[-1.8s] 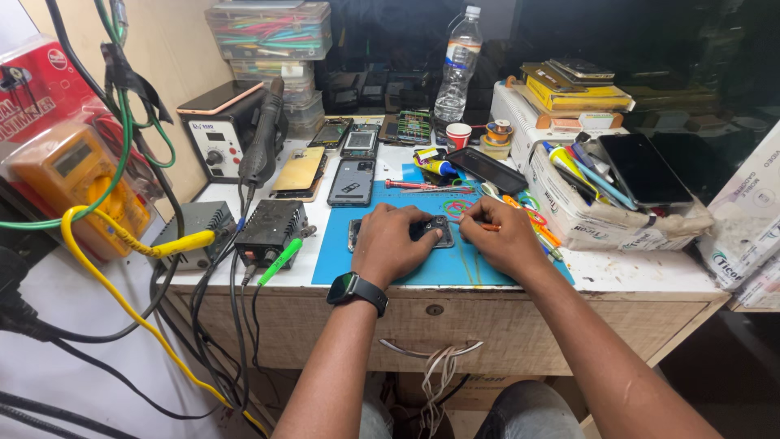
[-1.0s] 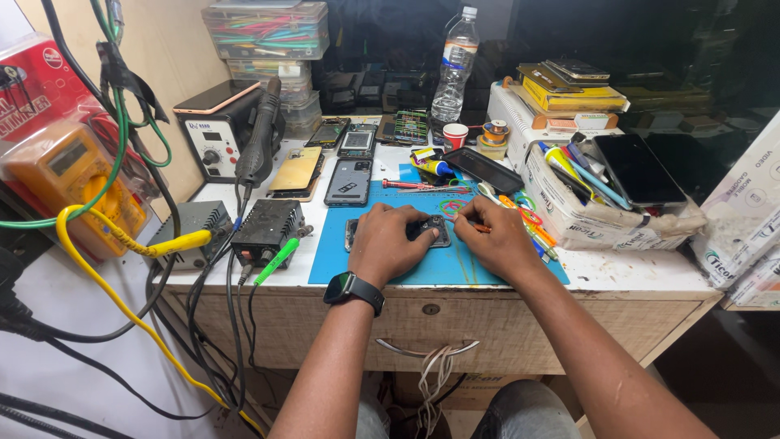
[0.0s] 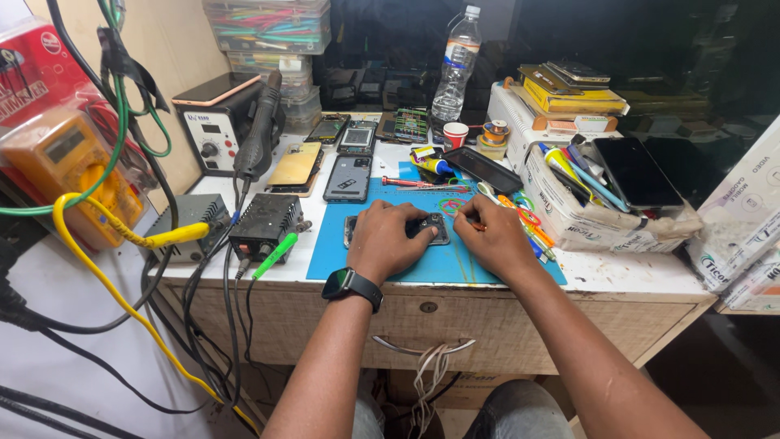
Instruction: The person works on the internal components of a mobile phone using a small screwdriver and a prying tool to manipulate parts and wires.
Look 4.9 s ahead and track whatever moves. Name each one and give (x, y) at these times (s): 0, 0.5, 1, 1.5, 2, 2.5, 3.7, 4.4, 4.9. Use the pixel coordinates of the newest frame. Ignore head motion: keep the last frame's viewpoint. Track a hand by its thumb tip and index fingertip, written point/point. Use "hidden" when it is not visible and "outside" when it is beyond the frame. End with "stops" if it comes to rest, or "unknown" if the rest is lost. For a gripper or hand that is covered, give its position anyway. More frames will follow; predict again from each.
right hand: (456, 218)/(466, 217) (456, 219)/(465, 219) (452, 221)/(461, 219) (451, 222)/(460, 219) (450, 220)/(459, 217) (449, 223)/(460, 221) (457, 216)/(448, 212) (449, 222)/(444, 209) (462, 224)/(461, 204)

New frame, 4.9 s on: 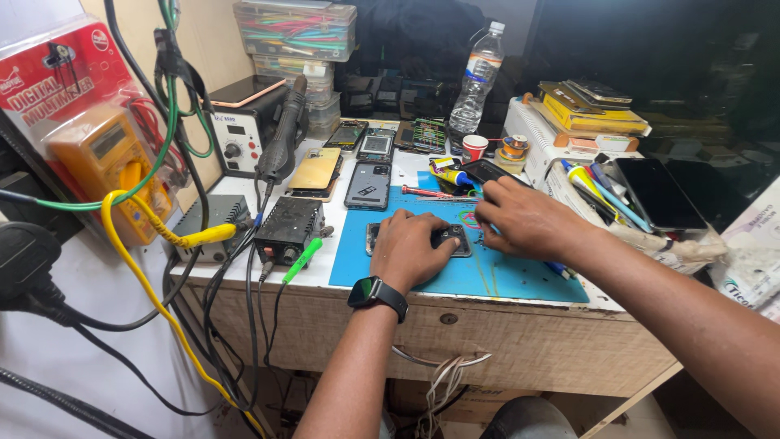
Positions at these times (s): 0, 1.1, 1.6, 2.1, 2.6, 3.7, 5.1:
opened smartphone with exposed internals: (418, 240) (418, 240) (418, 240) (418, 240) (427, 242) (434, 239) (435, 236)
thin orange-handled precision tool: hidden (544, 201) (553, 202) (558, 199) (504, 234) (525, 266) (512, 268)
left hand: (457, 243)/(445, 227) (473, 234)/(459, 226) (511, 214)/(513, 212) (492, 219)/(490, 219) (456, 236)/(449, 228) (467, 274)/(464, 238) (457, 236)/(458, 225)
right hand: (487, 238)/(486, 218) (524, 196)/(533, 203) (530, 197)/(539, 205) (538, 188)/(542, 190) (487, 230)/(485, 226) (504, 261)/(505, 263) (493, 262)/(501, 265)

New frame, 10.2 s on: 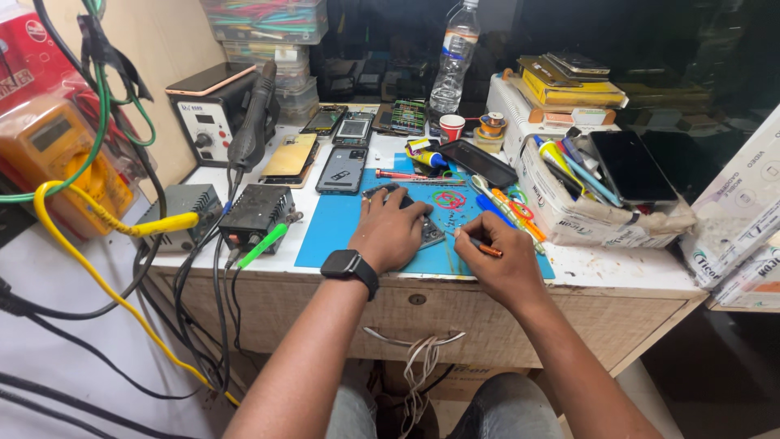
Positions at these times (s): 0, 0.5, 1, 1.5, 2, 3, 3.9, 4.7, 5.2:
thin orange-handled precision tool: (477, 244) (482, 248) (476, 245) (475, 247) (472, 246) (474, 245) (473, 243) (482, 243) (522, 231)
left hand: (420, 221)/(430, 207) (424, 213)/(415, 191) (414, 214)/(414, 195) (413, 215)/(415, 195) (413, 215)/(415, 196) (413, 214)/(414, 195) (413, 214)/(414, 194) (437, 227)/(436, 228) (448, 238)/(448, 218)
right hand: (458, 236)/(466, 239) (460, 243)/(462, 239) (457, 240)/(464, 243) (454, 243)/(462, 244) (455, 239)/(463, 240) (453, 239)/(461, 241) (455, 237)/(463, 237) (460, 234)/(467, 239) (501, 209)/(501, 219)

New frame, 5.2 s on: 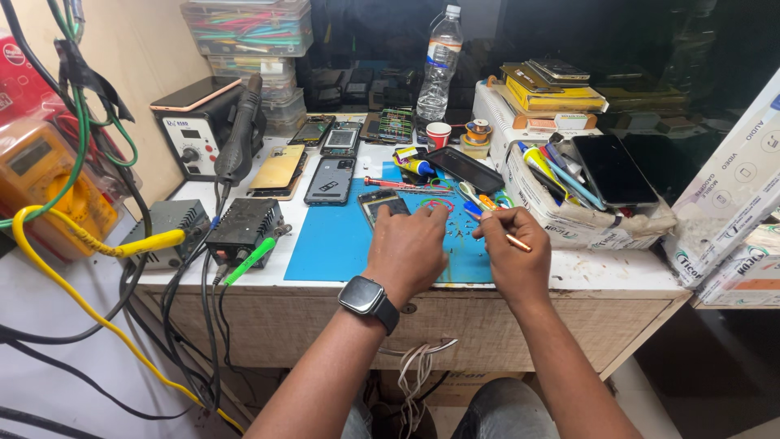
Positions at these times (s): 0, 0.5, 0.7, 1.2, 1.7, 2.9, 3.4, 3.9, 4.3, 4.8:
thin orange-handled precision tool: (507, 237) (525, 236) (518, 234) (505, 236) (466, 238) (465, 251) (460, 249) stops
left hand: (435, 245)/(434, 225) (455, 207)/(438, 205) (414, 201)/(409, 200) (413, 197)/(392, 221) (354, 206)/(345, 209) (419, 231)/(395, 204) stops
right hand: (485, 216)/(486, 225) (505, 211)/(504, 217) (497, 212)/(494, 219) (480, 218)/(480, 224) (445, 231)/(447, 231) (445, 244)/(452, 252) (441, 242)/(448, 250) stops

